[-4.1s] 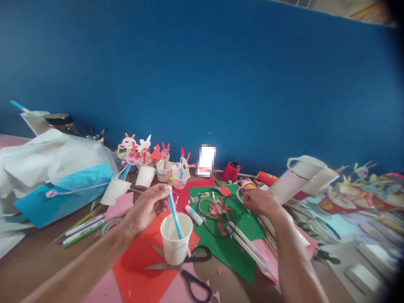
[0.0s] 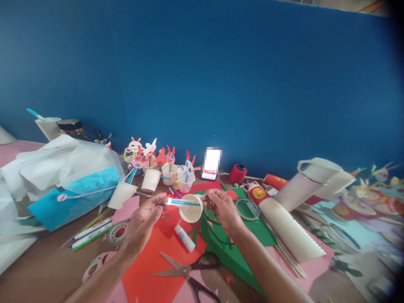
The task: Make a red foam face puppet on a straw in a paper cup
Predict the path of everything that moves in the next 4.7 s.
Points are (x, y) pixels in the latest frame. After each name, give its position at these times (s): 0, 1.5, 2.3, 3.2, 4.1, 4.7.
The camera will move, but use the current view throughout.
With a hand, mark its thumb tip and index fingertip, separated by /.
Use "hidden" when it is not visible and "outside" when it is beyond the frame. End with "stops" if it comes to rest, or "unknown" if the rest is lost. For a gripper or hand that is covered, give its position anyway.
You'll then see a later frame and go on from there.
white paper cup with blue straw: (191, 208) (184, 219) (187, 216) (178, 225) (172, 239) (172, 236)
left hand: (162, 205)/(165, 195) (176, 221)/(179, 203) (168, 212)/(167, 217) (175, 196)/(174, 194) (172, 222)/(179, 221) (181, 215)/(179, 218)
right hand: (209, 191)/(206, 196) (187, 225)/(192, 191) (191, 220)/(195, 189) (181, 240)/(186, 201) (177, 268)/(187, 218) (176, 261)/(184, 212)

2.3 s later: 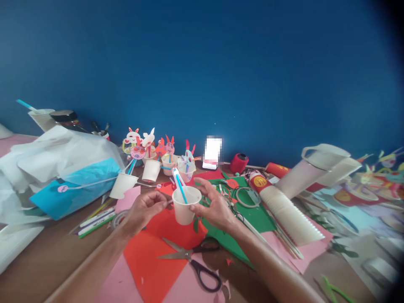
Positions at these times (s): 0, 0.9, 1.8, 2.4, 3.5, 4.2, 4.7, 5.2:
white paper cup with blue straw: (186, 205) (178, 214) (171, 227) (171, 224) (173, 223) (177, 228) (179, 221) (174, 197)
left hand: (168, 201)/(166, 206) (174, 186)/(173, 184) (170, 210)/(177, 210) (179, 204)/(178, 206) (181, 200)/(184, 200) (184, 207)/(190, 204) (184, 201)/(190, 201) (183, 188)/(187, 187)
right hand: (190, 208)/(194, 179) (181, 228)/(185, 190) (177, 253)/(186, 206) (176, 247)/(183, 201) (191, 219)/(189, 216) (201, 220)/(196, 222) (199, 217)/(194, 218) (209, 198)/(205, 195)

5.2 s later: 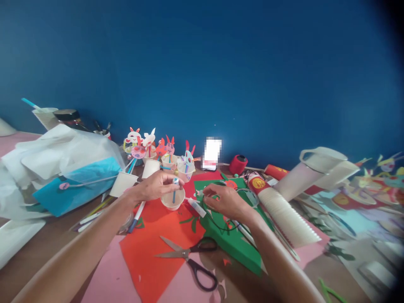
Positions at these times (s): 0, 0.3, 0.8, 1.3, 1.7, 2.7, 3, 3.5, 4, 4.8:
white paper cup with blue straw: (173, 196) (174, 199) (174, 199) (175, 201) (173, 199) (168, 192) (169, 193) (167, 193) (166, 193) (163, 193)
red foam face with green ears: (231, 184) (231, 184) (231, 184) (231, 184) (231, 184) (231, 184) (231, 184) (231, 184) (230, 183) (230, 170)
left hand: (182, 187)/(186, 186) (183, 190)/(186, 193) (185, 190)/(181, 198) (186, 189)/(185, 196) (183, 187)/(189, 183) (177, 175)/(180, 173) (178, 175)/(180, 173) (176, 175)/(179, 173) (174, 174)/(179, 170) (171, 174)/(176, 167)
right hand: (207, 198)/(203, 195) (201, 189)/(195, 188) (182, 185)/(179, 183) (182, 184)/(182, 184) (195, 179)/(192, 179) (218, 183)/(216, 180) (226, 182)/(223, 179) (238, 179)/(236, 180) (230, 185)/(232, 181) (238, 168)/(234, 171)

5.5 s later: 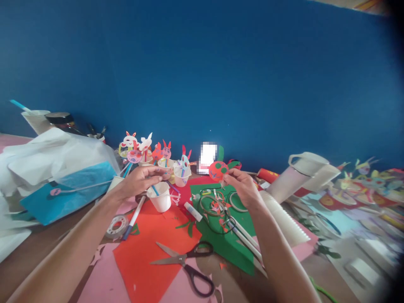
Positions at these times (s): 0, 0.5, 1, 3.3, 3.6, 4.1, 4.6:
white paper cup with blue straw: (160, 197) (160, 197) (160, 197) (210, 195) (200, 200) (184, 213) (176, 229)
red foam face with green ears: (218, 171) (209, 175) (191, 181) (226, 181) (215, 185) (214, 179) (203, 186)
left hand: (166, 177)/(170, 171) (160, 173)/(164, 172) (193, 205)/(196, 198) (187, 191)/(188, 187) (187, 190)/(186, 190) (183, 185)/(186, 183) (190, 199)/(191, 203)
right hand: (225, 176)/(224, 178) (215, 180)/(214, 183) (196, 189)/(194, 192) (226, 187)/(223, 192) (216, 191)/(213, 196) (218, 184)/(215, 187) (208, 188)/(208, 193)

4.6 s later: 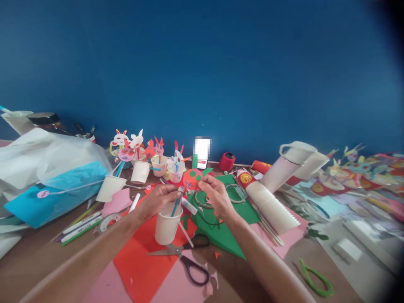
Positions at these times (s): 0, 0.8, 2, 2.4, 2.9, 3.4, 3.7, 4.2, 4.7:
white paper cup with blue straw: (168, 224) (170, 226) (168, 216) (171, 219) (174, 221) (174, 222) (173, 223) (173, 220) (165, 216)
red foam face with green ears: (193, 179) (188, 185) (175, 174) (182, 179) (187, 182) (189, 181) (188, 182) (195, 176) (196, 176)
left hand: (182, 193)/(183, 197) (185, 198)/(187, 203) (176, 183)/(177, 187) (182, 189)/(182, 196) (185, 193)/(187, 196) (185, 193)/(189, 188) (184, 192)/(186, 194) (183, 192)/(186, 195) (176, 183)/(180, 182)
right hand: (200, 182)/(199, 187) (195, 187)/(194, 190) (185, 195)/(183, 189) (188, 190)/(185, 187) (191, 187)/(192, 192) (192, 186)/(193, 190) (191, 187)/(192, 190) (198, 180)/(200, 186) (202, 181)/(204, 187)

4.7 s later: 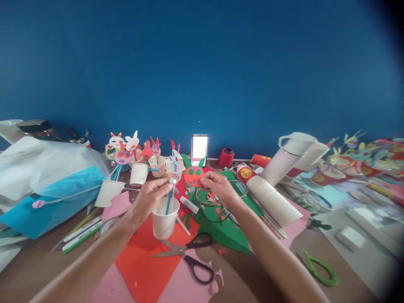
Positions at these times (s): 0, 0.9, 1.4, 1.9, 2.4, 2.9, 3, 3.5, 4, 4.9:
white paper cup with blue straw: (165, 218) (148, 206) (146, 194) (146, 196) (169, 230) (172, 226) stops
red foam face with green ears: (194, 176) (215, 185) stops
white glue stick: (189, 205) (189, 205) (189, 205) (185, 203) (187, 184) (177, 185) stops
left hand: (174, 184)/(178, 182) (151, 172)/(157, 168) (150, 169)/(152, 164) (150, 169)/(154, 166) (180, 193)/(183, 189) (178, 188)/(182, 186) (177, 189)/(182, 186) (178, 190)/(183, 188) (179, 190)/(185, 189) (180, 191)/(185, 192)
right hand: (202, 180)/(203, 185) (221, 182)/(224, 180) (200, 192)/(199, 196) (188, 208)/(192, 205) (190, 193)/(187, 188) (186, 196)/(188, 197) (186, 193)/(187, 200) (190, 188)/(185, 203) (192, 187)/(184, 204) (193, 187)/(186, 207)

